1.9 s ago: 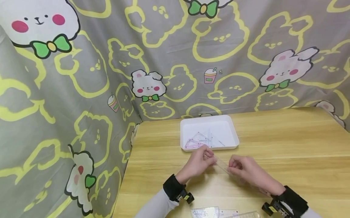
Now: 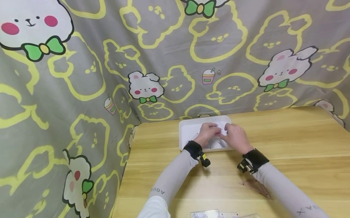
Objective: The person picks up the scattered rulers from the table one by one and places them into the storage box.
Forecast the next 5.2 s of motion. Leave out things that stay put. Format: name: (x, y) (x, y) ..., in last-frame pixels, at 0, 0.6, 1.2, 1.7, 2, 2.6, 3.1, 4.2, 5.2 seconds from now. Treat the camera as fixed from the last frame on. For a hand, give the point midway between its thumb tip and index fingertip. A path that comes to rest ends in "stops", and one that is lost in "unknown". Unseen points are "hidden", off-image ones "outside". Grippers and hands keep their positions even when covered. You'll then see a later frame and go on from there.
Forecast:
clear blue protractor: (205, 214) (205, 214) (205, 214) (205, 214) (205, 214) (205, 214) (206, 216) (205, 208) (204, 194)
left hand: (224, 128) (228, 134) (229, 135) (227, 134) (225, 140) (213, 171) (212, 212) (208, 210) (205, 190)
right hand: (228, 134) (231, 138) (232, 140) (227, 140) (225, 149) (230, 175) (214, 203) (209, 212) (211, 197)

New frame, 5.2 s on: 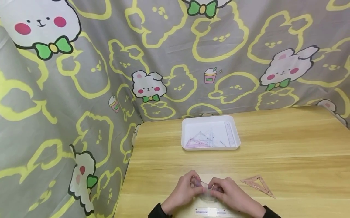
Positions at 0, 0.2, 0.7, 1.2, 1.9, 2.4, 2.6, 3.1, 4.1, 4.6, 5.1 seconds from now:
clear blue protractor: (206, 191) (206, 183) (212, 168) (217, 148) (221, 139) (223, 139) (223, 140) (224, 140) stops
left hand: (207, 187) (207, 179) (212, 160) (218, 140) (222, 130) (226, 133) (226, 133) (227, 134) (225, 141) (218, 168) (219, 206)
right hand: (212, 193) (215, 186) (221, 169) (227, 150) (231, 138) (234, 142) (234, 143) (233, 141) (234, 154) (229, 174) (231, 204)

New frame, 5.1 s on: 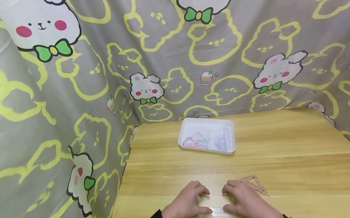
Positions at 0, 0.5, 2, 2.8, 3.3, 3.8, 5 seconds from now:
long clear straight ruler: hidden (224, 212) (222, 194) (219, 188) (217, 175) (213, 154) (211, 137)
left hand: (215, 205) (223, 217) (216, 193) (216, 188) (208, 171) (205, 152) (205, 132)
right hand: (227, 203) outside (236, 197) (234, 191) (232, 179) (228, 161) (225, 141)

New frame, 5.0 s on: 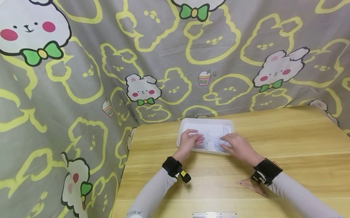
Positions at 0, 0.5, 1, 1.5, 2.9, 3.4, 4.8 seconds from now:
long clear straight ruler: (210, 138) (210, 131) (208, 128) (207, 126) (209, 126) (209, 127) (213, 128)
left hand: (203, 134) (204, 129) (201, 127) (199, 124) (203, 126) (202, 127) (254, 176)
right hand: (225, 142) (227, 136) (224, 132) (222, 129) (224, 125) (226, 127) (247, 170)

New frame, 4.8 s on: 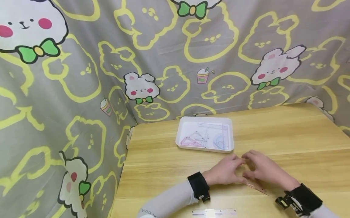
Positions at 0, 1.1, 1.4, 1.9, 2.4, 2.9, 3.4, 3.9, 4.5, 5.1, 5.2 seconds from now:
pink triangular set square: (253, 183) (250, 180) (247, 178) (237, 159) (222, 143) (214, 133) stops
left hand: (252, 172) (252, 185) (249, 182) (235, 161) (220, 144) (213, 135) (212, 132) (213, 132) (207, 133) (210, 181) (211, 189)
right hand: (245, 167) (255, 184) (253, 182) (246, 159) (232, 145) (224, 134) (222, 132) (222, 132) (220, 135) (222, 184) (224, 193)

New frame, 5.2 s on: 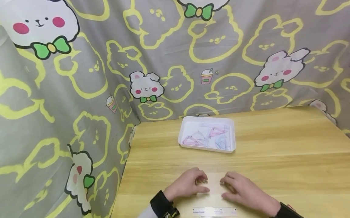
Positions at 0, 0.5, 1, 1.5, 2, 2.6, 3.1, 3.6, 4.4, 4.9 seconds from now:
clear ruler with purple markings: (215, 211) (214, 210) (213, 203) (213, 204) (214, 204) (212, 201) (210, 184) (207, 166) (200, 141) (198, 131)
left hand: (212, 187) (213, 209) (212, 203) (211, 204) (210, 203) (211, 199) (207, 183) (203, 167) (196, 142) (196, 136)
right hand: (225, 191) (225, 208) (223, 203) (223, 204) (223, 204) (220, 204) (218, 184) (218, 163) (209, 139) (208, 131)

